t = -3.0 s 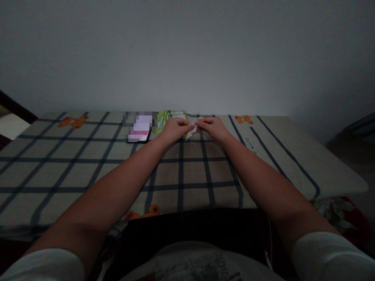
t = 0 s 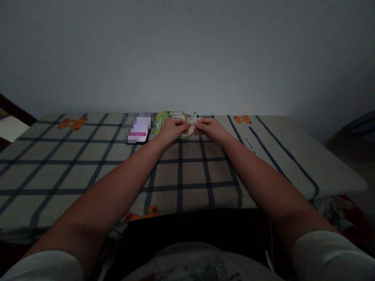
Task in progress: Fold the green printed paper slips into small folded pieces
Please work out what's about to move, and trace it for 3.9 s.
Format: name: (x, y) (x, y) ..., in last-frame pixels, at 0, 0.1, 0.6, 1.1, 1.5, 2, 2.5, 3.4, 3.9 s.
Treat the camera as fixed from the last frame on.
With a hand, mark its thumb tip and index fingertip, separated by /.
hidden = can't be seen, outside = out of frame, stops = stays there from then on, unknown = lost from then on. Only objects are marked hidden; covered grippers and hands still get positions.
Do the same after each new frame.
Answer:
left hand: (192, 125)/(190, 127) (192, 125)/(190, 129) (194, 126)/(192, 129) (197, 129)/(193, 132) (196, 129)/(192, 133) (195, 131)/(191, 135) (192, 123)/(187, 120) (188, 122)/(188, 116) (186, 122)/(190, 117)
right hand: (193, 124)/(195, 127) (193, 125)/(195, 128) (192, 125)/(197, 128) (195, 121)/(198, 125) (198, 117)/(199, 125) (198, 116)/(200, 125) (192, 122)/(195, 127) (191, 130)/(190, 125) (192, 128)/(192, 122)

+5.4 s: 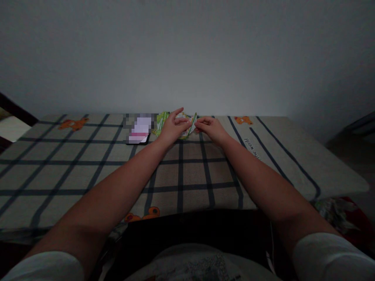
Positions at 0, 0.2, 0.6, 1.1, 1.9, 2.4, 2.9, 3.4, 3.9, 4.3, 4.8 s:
left hand: (193, 124)/(186, 110) (193, 123)/(190, 126) (191, 121)/(187, 128) (191, 124)/(187, 130) (193, 128)/(192, 129) stops
right hand: (193, 124)/(196, 125) (193, 123)/(197, 124) (192, 127)/(191, 125) (193, 128)/(190, 128) (193, 127)/(195, 125) (193, 126)/(193, 126) (193, 123)/(193, 125) (193, 124)/(194, 127) (193, 123)/(193, 129) (192, 123)/(192, 128) (190, 128)/(190, 131)

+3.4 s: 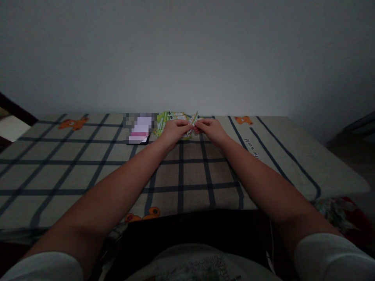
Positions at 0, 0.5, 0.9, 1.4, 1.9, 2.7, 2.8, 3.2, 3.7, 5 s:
left hand: (194, 127)/(192, 127) (194, 126)/(190, 129) (192, 123)/(188, 128) (194, 123)/(190, 127) (192, 120)/(188, 127) (191, 119)/(188, 126) (192, 120)/(188, 126) (193, 123)/(192, 125) stops
right hand: (193, 124)/(194, 127) (194, 123)/(194, 129) (193, 123)/(192, 128) (191, 128)/(191, 131) (189, 128)/(189, 131) (189, 129)/(190, 134) (189, 130)/(190, 135) (192, 124)/(194, 128) stops

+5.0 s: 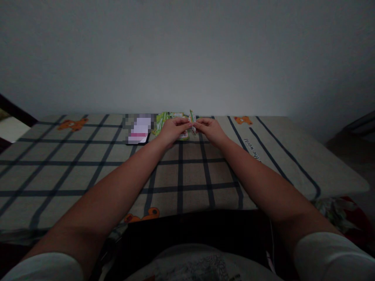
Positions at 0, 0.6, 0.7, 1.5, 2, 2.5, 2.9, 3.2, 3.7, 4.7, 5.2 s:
left hand: (194, 124)/(192, 124) (193, 125)/(190, 124) (193, 125)/(190, 125) (192, 124)/(189, 124) (189, 120)/(185, 120) (190, 119)/(185, 120) (190, 120)/(186, 120) (192, 121)/(189, 120) (193, 123)/(191, 124) (192, 122)/(189, 124) (190, 120)/(188, 121)

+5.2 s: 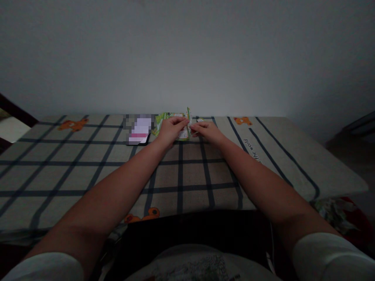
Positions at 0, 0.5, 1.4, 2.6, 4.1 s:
right hand: (189, 127)/(190, 131) (193, 123)/(194, 125) (193, 121)/(197, 120) stops

